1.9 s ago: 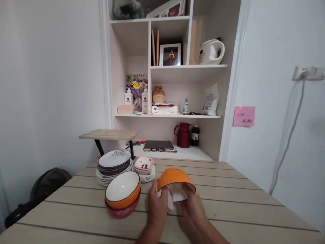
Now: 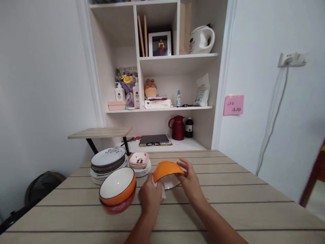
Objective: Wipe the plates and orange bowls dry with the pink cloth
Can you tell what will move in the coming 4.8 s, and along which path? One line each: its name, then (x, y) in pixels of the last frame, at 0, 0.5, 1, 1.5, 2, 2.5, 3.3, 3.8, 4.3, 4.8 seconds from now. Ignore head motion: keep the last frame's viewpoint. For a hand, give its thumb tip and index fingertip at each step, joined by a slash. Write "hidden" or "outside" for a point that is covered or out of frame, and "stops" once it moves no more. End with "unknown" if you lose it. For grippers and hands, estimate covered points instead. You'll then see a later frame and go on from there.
orange bowl with white interior: (169, 174) (173, 174) (172, 175) (169, 173) (173, 177) (172, 176) (172, 179) (178, 173) stops
pink cloth: (159, 187) (161, 185) (160, 187) (160, 185) (164, 183) (161, 185) (162, 190) (129, 219) (132, 210) (158, 204)
left hand: (157, 180)/(157, 176) (159, 184)/(159, 176) (160, 179)/(160, 176) (155, 179)/(155, 174) (162, 185)/(162, 175) (160, 180)/(159, 174) (162, 178)/(160, 179) (140, 206)/(136, 208) (140, 195)/(137, 198) (164, 188)/(160, 191)
right hand: (176, 174)/(179, 161) (186, 180)/(176, 164) (177, 174)/(177, 165) (175, 173)/(176, 163) (184, 181)/(172, 168) (180, 174)/(180, 165) (176, 178)/(173, 172) (181, 178)/(181, 172) (180, 176)/(180, 172) (182, 175)/(180, 169)

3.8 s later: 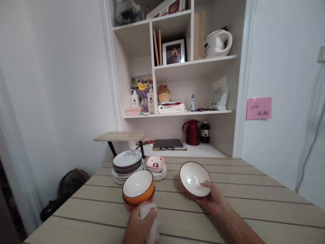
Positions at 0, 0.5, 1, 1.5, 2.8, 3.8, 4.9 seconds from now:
orange bowl with white interior: (196, 180) (194, 180) (193, 180) (202, 180) (194, 184) (190, 181) (181, 184)
pink cloth: (150, 220) (152, 211) (178, 209) hidden (179, 193) (177, 186) (175, 196)
left hand: (160, 209)/(155, 210) (159, 198)/(156, 200) (183, 193)/(179, 197) unknown
right hand: (199, 185)/(199, 179) (199, 183)/(198, 179) (200, 182)/(198, 176) (210, 180)/(208, 168) (202, 184)/(199, 172) (201, 185)/(192, 168) (190, 184)/(185, 170)

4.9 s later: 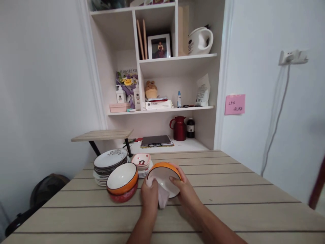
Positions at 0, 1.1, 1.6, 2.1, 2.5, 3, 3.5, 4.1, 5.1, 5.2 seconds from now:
orange bowl with white interior: (165, 180) (171, 180) (171, 178) (171, 175) (173, 179) (171, 174) (170, 175) (173, 176) stops
pink cloth: (159, 192) (157, 181) (157, 183) (159, 183) (161, 184) (162, 190) (161, 191) (161, 190) (163, 183) (162, 183)
left hand: (156, 179)/(155, 173) (161, 185)/(159, 172) (165, 185)/(160, 173) unknown
right hand: (173, 179)/(169, 165) (181, 185)/(173, 169) (180, 184)/(173, 169) (177, 172)/(175, 166) (182, 181)/(177, 161) (182, 178)/(178, 163) (179, 176)/(179, 160) (181, 174)/(178, 164) (187, 183)/(176, 167) (187, 182)/(177, 166)

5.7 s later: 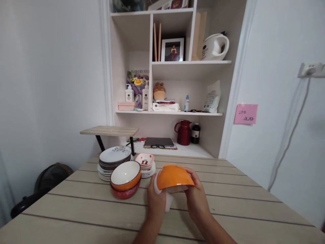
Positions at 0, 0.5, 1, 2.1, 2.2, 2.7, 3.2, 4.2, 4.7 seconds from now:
pink cloth: (162, 192) (159, 188) (164, 184) (157, 185) (158, 184) (166, 185) (159, 190) (167, 184) (160, 188)
left hand: (165, 184)/(162, 172) (156, 185)/(155, 172) (162, 189)/(162, 174) (156, 185)/(154, 172) (156, 187)/(155, 172) (159, 189)/(163, 173) (161, 185)/(158, 172) (159, 188)/(162, 176) (160, 187)/(158, 174)
right hand: (184, 182)/(183, 170) (180, 180)/(179, 167) (189, 187)/(179, 170) (179, 180)/(179, 167) (180, 180)/(180, 166) (188, 189)/(178, 169) (185, 185)/(178, 169) (185, 186)/(177, 170) (183, 180)/(177, 169)

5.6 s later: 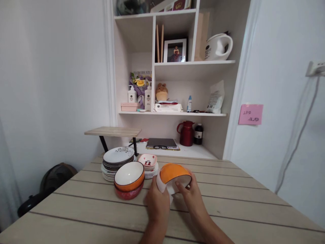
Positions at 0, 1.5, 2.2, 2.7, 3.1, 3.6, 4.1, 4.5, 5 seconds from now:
orange bowl with white interior: (175, 178) (179, 180) (180, 180) (181, 180) (178, 179) (175, 178) (182, 182) (183, 180) (180, 179)
pink cloth: (164, 186) (167, 193) (170, 184) (165, 187) (167, 195) (162, 183) (171, 185) (169, 186) (168, 196)
left hand: (159, 186)/(157, 173) (165, 184)/(163, 174) (163, 189)/(166, 179) (167, 190)/(164, 175) (167, 184)/(164, 172) (160, 186)/(158, 173) (165, 192)/(167, 182) (166, 194)/(166, 179) (170, 182)/(167, 174)

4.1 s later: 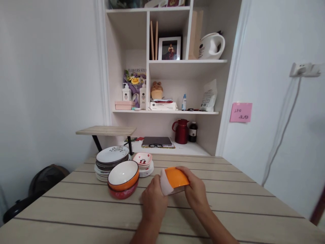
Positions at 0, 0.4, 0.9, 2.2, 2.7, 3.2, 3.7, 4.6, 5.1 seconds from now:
pink cloth: (166, 183) (163, 184) (163, 194) (164, 185) (163, 191) (163, 192) (161, 193) (165, 184) (161, 186)
left hand: (160, 190)/(161, 181) (161, 192)/(160, 178) (164, 181)/(162, 173) (164, 187)/(163, 178) (164, 179)/(155, 170) (166, 179)/(162, 175) (162, 178)/(160, 172) (159, 189)/(161, 181) unknown
right hand: (188, 188)/(176, 169) (186, 184)/(178, 168) (179, 178)/(177, 169) (187, 185)/(177, 169) (180, 175)/(177, 170) (182, 179)/(177, 170) (180, 178)/(176, 170) (187, 187)/(175, 168) (184, 180)/(179, 166)

